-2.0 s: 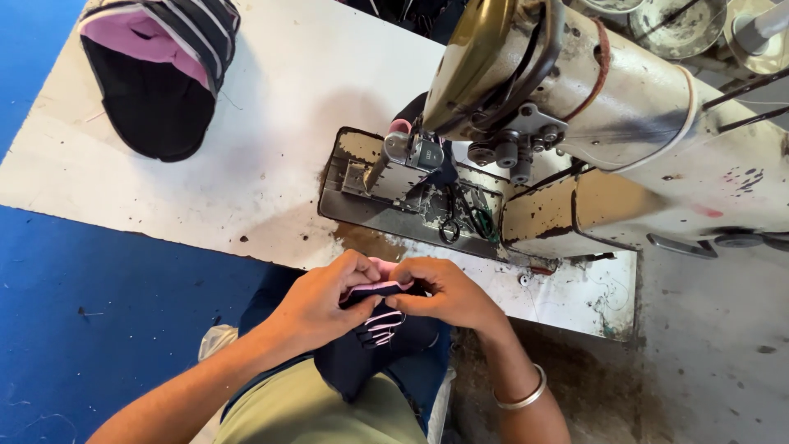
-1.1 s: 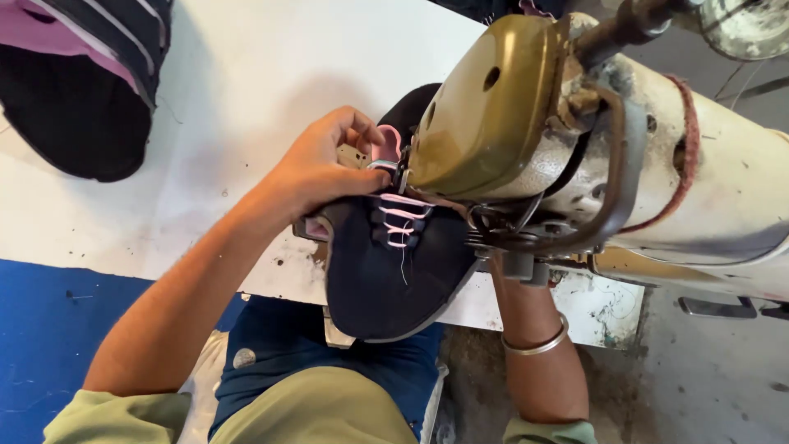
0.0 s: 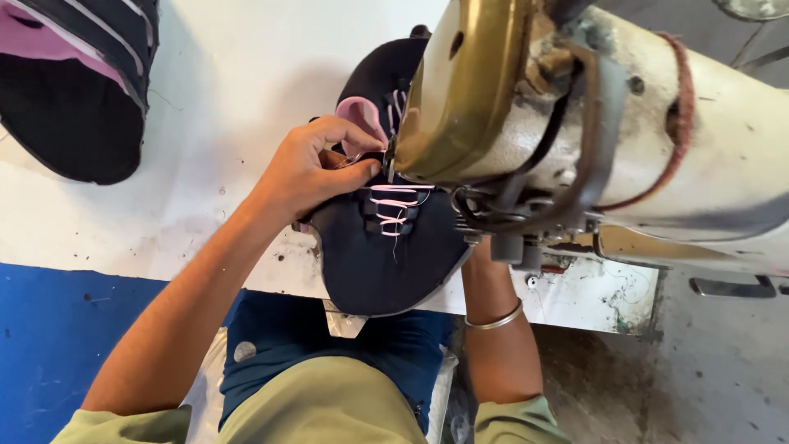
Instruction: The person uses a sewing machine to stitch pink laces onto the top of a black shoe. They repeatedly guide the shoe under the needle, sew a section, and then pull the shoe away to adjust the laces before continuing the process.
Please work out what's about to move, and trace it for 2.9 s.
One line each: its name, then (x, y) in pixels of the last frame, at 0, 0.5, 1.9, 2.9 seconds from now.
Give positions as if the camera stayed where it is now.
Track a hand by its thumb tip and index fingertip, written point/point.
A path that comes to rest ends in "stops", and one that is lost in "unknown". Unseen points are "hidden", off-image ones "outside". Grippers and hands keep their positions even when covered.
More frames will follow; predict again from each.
black shoe upper with pink laces: (388, 234) (380, 245) (386, 234) (386, 114)
black shoe upper with pink laces: (380, 92) (380, 92) (380, 92) (386, 15)
metal sewing machine lever: (732, 287) (732, 287) (688, 296) (752, 295)
left hand: (371, 166)/(376, 149) (367, 174)/(373, 159) (368, 161)/(372, 150) (412, 60)/(398, 6)
right hand: (510, 187)/(548, 186) (625, 263)/(688, 287) (608, 262)/(655, 274) (466, 249)/(448, 259)

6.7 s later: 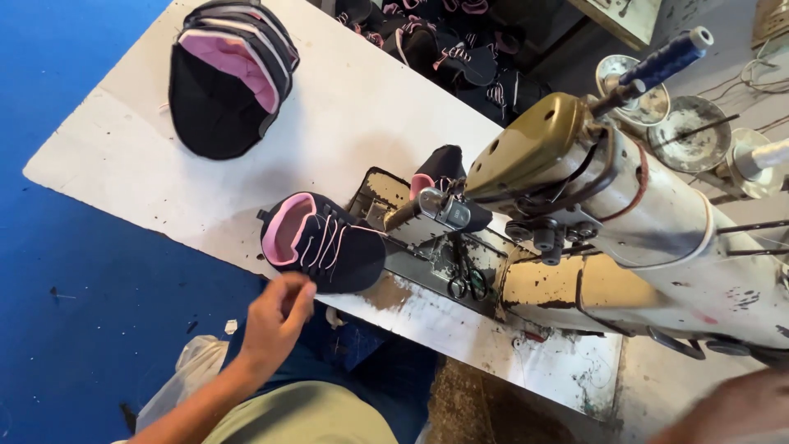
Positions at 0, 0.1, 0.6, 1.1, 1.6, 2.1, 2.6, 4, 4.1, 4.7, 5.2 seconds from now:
black shoe upper with pink laces: (324, 244) (324, 244) (349, 294) (355, 309) (330, 323) (349, 312) (355, 310) (342, 318) (347, 317) (349, 309) (349, 310)
left hand: (309, 289)/(304, 287) (311, 262)/(294, 241) (327, 340)/(363, 313) (336, 361)/(383, 348) (279, 320)/(321, 279) (328, 324)/(336, 307) (348, 351)/(344, 305) (331, 358)/(341, 296) (337, 355)/(344, 297) (338, 351)/(347, 301) (342, 354)/(358, 307)
right hand: (737, 380)/(750, 380) (669, 368)/(682, 368) (414, 298)/(401, 300) (411, 298)/(408, 301) (553, 317)/(560, 318) (398, 341)/(394, 334) (367, 351)/(368, 342) (453, 305)/(446, 309) (414, 314)/(408, 312) (383, 314)/(385, 308) (376, 317)/(382, 296)

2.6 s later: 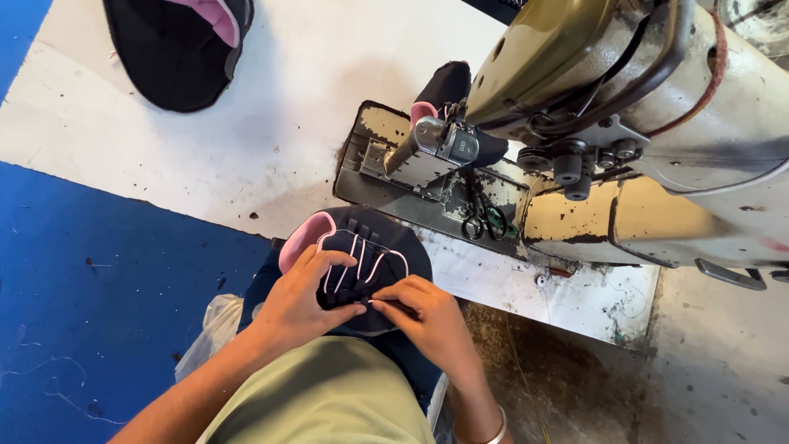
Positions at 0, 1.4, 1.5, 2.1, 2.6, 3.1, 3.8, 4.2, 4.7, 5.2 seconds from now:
black shoe upper with pink laces: (357, 268) (345, 277) (350, 275) (351, 267) (350, 268) (347, 280) (358, 275) (353, 272) (357, 273) (360, 287)
left hand: (358, 309)/(348, 261) (341, 318)/(343, 253) (347, 315)/(346, 254) (348, 310)/(349, 257) (352, 313)/(362, 263) (343, 313)/(348, 254) (351, 325)/(355, 273) (349, 319)/(359, 273) (349, 311)/(361, 271) (342, 299)/(351, 241)
right hand: (378, 308)/(378, 298) (469, 249)/(463, 254) (426, 263)/(421, 261) (391, 267)/(393, 261) (385, 272)/(388, 248) (531, 226)/(518, 231) (378, 311)/(381, 302) (363, 314)/(366, 304) (363, 317)/(367, 299) (469, 250)/(463, 246)

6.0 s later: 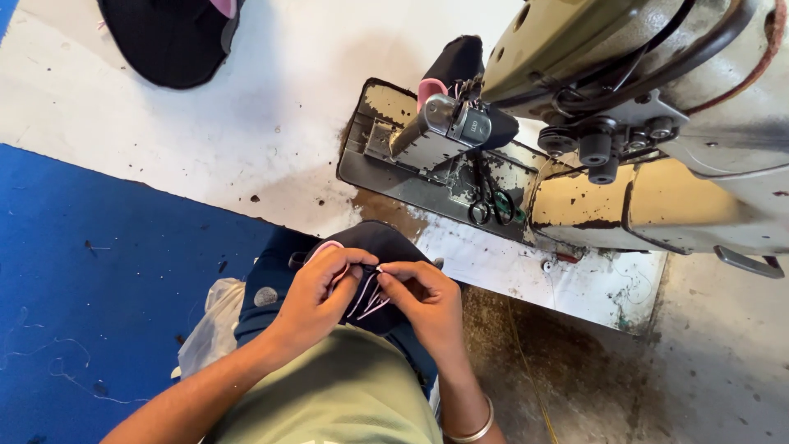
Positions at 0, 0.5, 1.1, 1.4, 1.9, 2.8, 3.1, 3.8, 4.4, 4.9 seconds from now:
black shoe upper with pink laces: (366, 274) (368, 277) (364, 272) (364, 275) (374, 281) (382, 303) (383, 317) (400, 332) (432, 212) (431, 199)
left hand: (356, 273)/(372, 259) (355, 277)/(369, 265) (356, 285)/(371, 263) (360, 285)/(368, 269) (374, 300)/(359, 242) (367, 283)/(387, 251) (375, 294)/(384, 265) (405, 317)/(415, 284) (431, 153)/(426, 116) (441, 118)/(439, 99)
right hand: (386, 279)/(384, 269) (386, 283)/(390, 277) (382, 282)/(388, 272) (377, 288)/(386, 267) (450, 247)/(451, 241) (398, 283)/(397, 267) (407, 294)/(407, 278) (428, 317)/(418, 288) (456, 159)/(481, 151) (472, 136)/(492, 127)

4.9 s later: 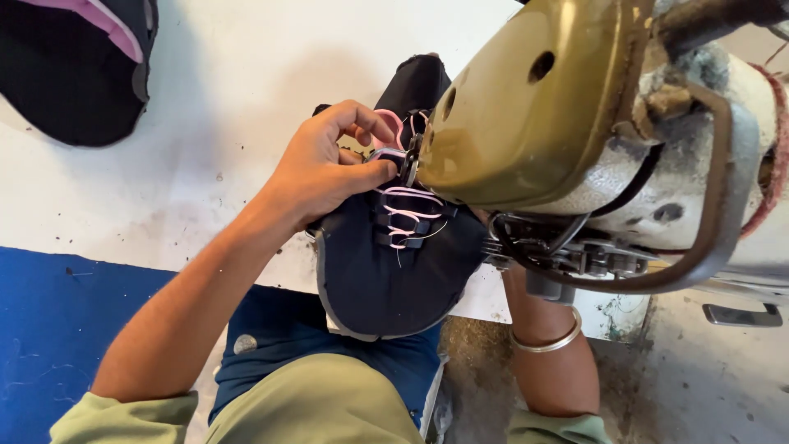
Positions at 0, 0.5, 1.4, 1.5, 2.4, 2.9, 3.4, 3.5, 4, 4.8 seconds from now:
black shoe upper with pink laces: (411, 101) (411, 101) (411, 101) (411, 101) (411, 101) (411, 101) (411, 101) (411, 101) (411, 51) hidden
black shoe upper with pink laces: (394, 249) (392, 235) (388, 239) (383, 245) (389, 252) (386, 247) (376, 242) (382, 236) stops
metal sewing machine lever: (742, 316) (742, 316) (742, 316) (742, 316) (741, 337) (748, 330) (754, 320) stops
left hand: (391, 172)/(386, 148) (378, 164)/(378, 147) (378, 169)/(385, 150) (375, 174)/(381, 153) (380, 168)/(384, 154) (375, 169)/(380, 156) (363, 145)/(364, 134) (372, 121)/(360, 114) (407, 86)/(406, 40) outside
right hand: (438, 175)/(462, 162) (458, 211)/(469, 200) (495, 191)/(498, 166) (587, 252)/(616, 251) (669, 288)/(727, 308) (675, 287)/(729, 302) (660, 279)/(689, 288) (552, 254)/(581, 248) (451, 238)/(448, 241) (447, 225)/(445, 227)

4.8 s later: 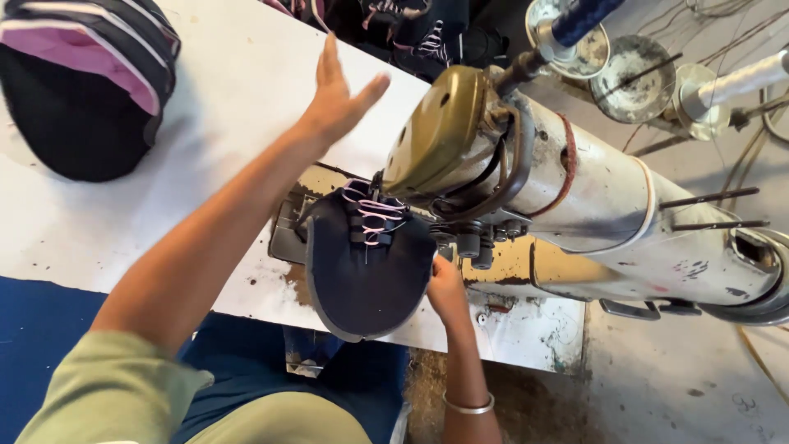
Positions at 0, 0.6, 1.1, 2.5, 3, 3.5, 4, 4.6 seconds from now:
black shoe upper with pink laces: (367, 259) (380, 256) (382, 255) (372, 164) stops
black shoe upper with pink laces: hidden hidden hidden hidden hidden (289, 265) (318, 301) (290, 335)
stack of black and pink shoe uppers: (86, 84) (86, 84) (86, 84) (117, 97) (138, 178) (157, 172) stops
sewing machine handwheel: (755, 284) (772, 276) outside hidden hidden hidden hidden hidden
left hand: (385, 86)/(326, 39) (365, 249)/(332, 170) (365, 244)/(328, 169) (201, 110)/(147, 74) (223, 163)/(181, 127) (252, 319)/(269, 337) (299, 312)/(304, 268) (232, 349)/(261, 300)
right hand: (417, 263)/(415, 266) outside (663, 296)/(691, 279) unknown

